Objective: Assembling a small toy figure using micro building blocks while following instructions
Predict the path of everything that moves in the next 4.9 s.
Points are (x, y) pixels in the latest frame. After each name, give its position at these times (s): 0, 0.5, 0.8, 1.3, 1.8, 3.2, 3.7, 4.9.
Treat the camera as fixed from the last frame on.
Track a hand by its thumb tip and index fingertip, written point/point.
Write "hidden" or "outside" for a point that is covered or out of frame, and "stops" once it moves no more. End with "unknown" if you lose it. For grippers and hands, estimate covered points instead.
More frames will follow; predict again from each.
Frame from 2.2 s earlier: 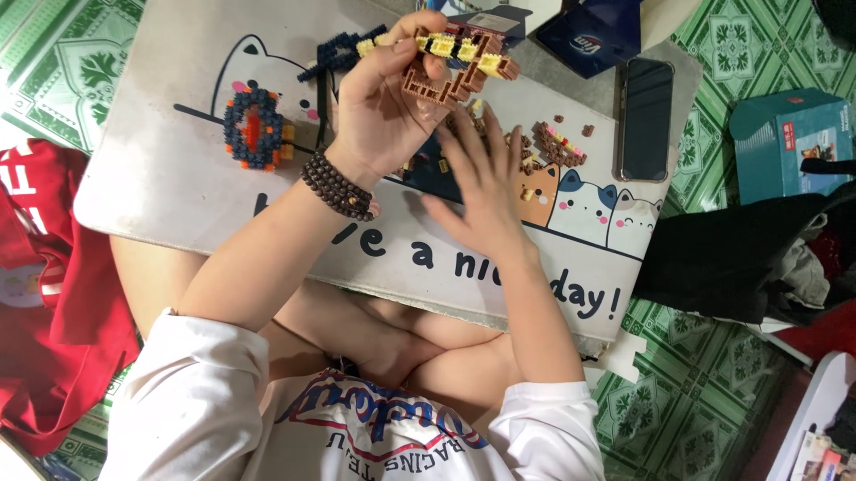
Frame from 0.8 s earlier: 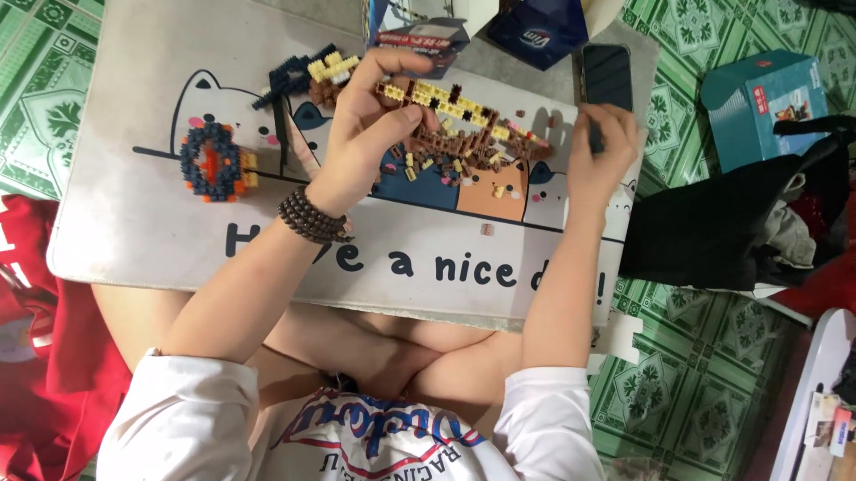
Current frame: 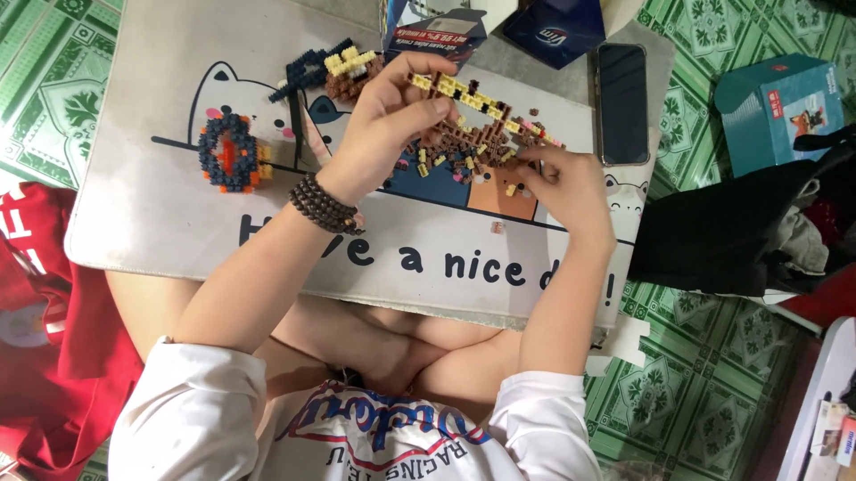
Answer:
brown and yellow micro-block assembly: (463, 111) (449, 91) (453, 93) (484, 127) (489, 120) (470, 112) (457, 90) (477, 127)
small brown micro brick: hidden hidden hidden hidden hidden (540, 124) (500, 154) (538, 133)
left hand: (445, 102)/(451, 71) (425, 81)/(432, 53) (435, 90)/(441, 58) (464, 126)/(471, 92) (466, 132)/(479, 81) (455, 113)/(458, 93) (445, 92)/(442, 72) (454, 104)/(469, 105)
right hand: (522, 168)/(519, 160) (507, 156)/(498, 143) (504, 173)/(506, 168) (487, 166)/(516, 182) (525, 141)/(530, 147) (539, 130)/(553, 120) (497, 161)/(496, 147) (539, 136)/(552, 139)

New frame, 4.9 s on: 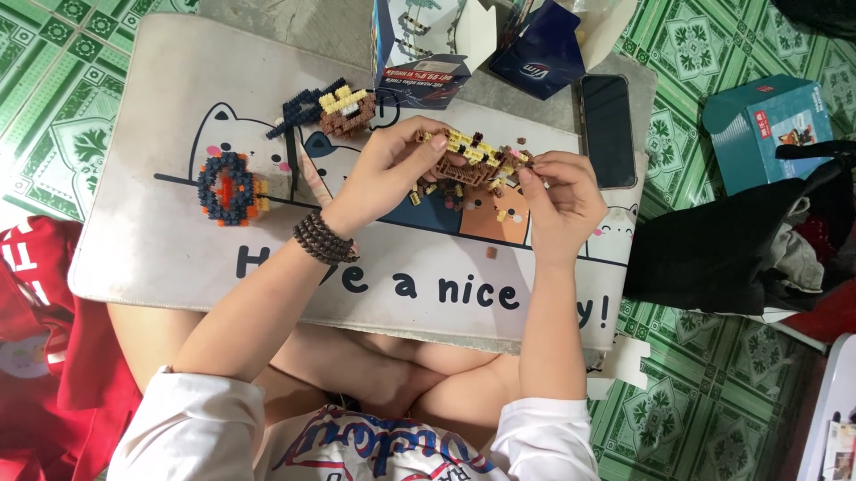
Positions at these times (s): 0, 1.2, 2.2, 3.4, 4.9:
brown and yellow micro-block assembly: (464, 159) (469, 170) (465, 182) stops
small brown micro brick: (523, 163) (476, 186) (478, 178) (475, 177) hidden
left hand: (441, 139)/(457, 138) (466, 171)/(483, 157) (467, 178)/(481, 166) (465, 180)/(478, 164) (457, 184)/(474, 160)
right hand: (524, 166)/(537, 169) (475, 187)/(478, 192) (477, 180)/(487, 179) (479, 181)/(497, 177) (480, 182)/(503, 172)

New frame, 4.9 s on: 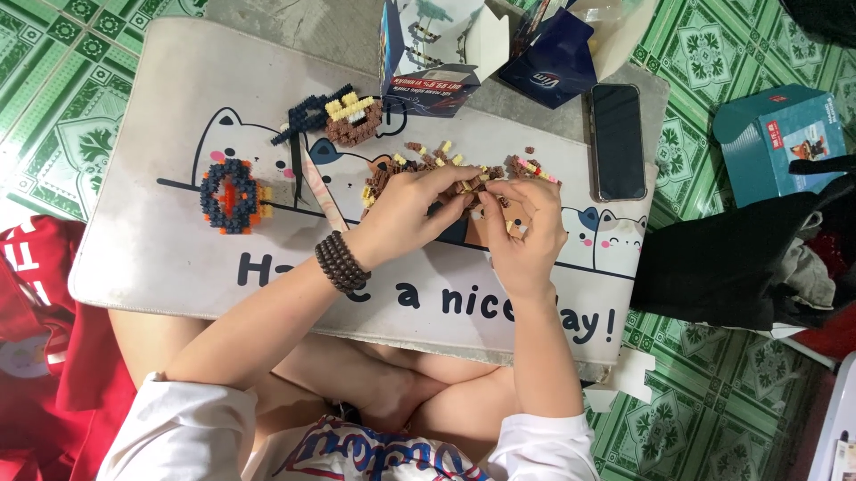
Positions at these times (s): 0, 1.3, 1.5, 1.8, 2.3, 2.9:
brown and yellow micro-block assembly: (465, 188) (470, 195) (488, 193) stops
left hand: (463, 193)/(481, 170) (471, 201)/(490, 190) (475, 205)/(497, 190) (471, 202)/(490, 187) (471, 190)/(478, 180) (473, 194)/(480, 184)
right hand: (487, 192)/(510, 183) (480, 194)/(484, 188) (490, 195)/(517, 165) (509, 185)/(508, 181) (488, 198)/(499, 181) (484, 202)/(493, 186)

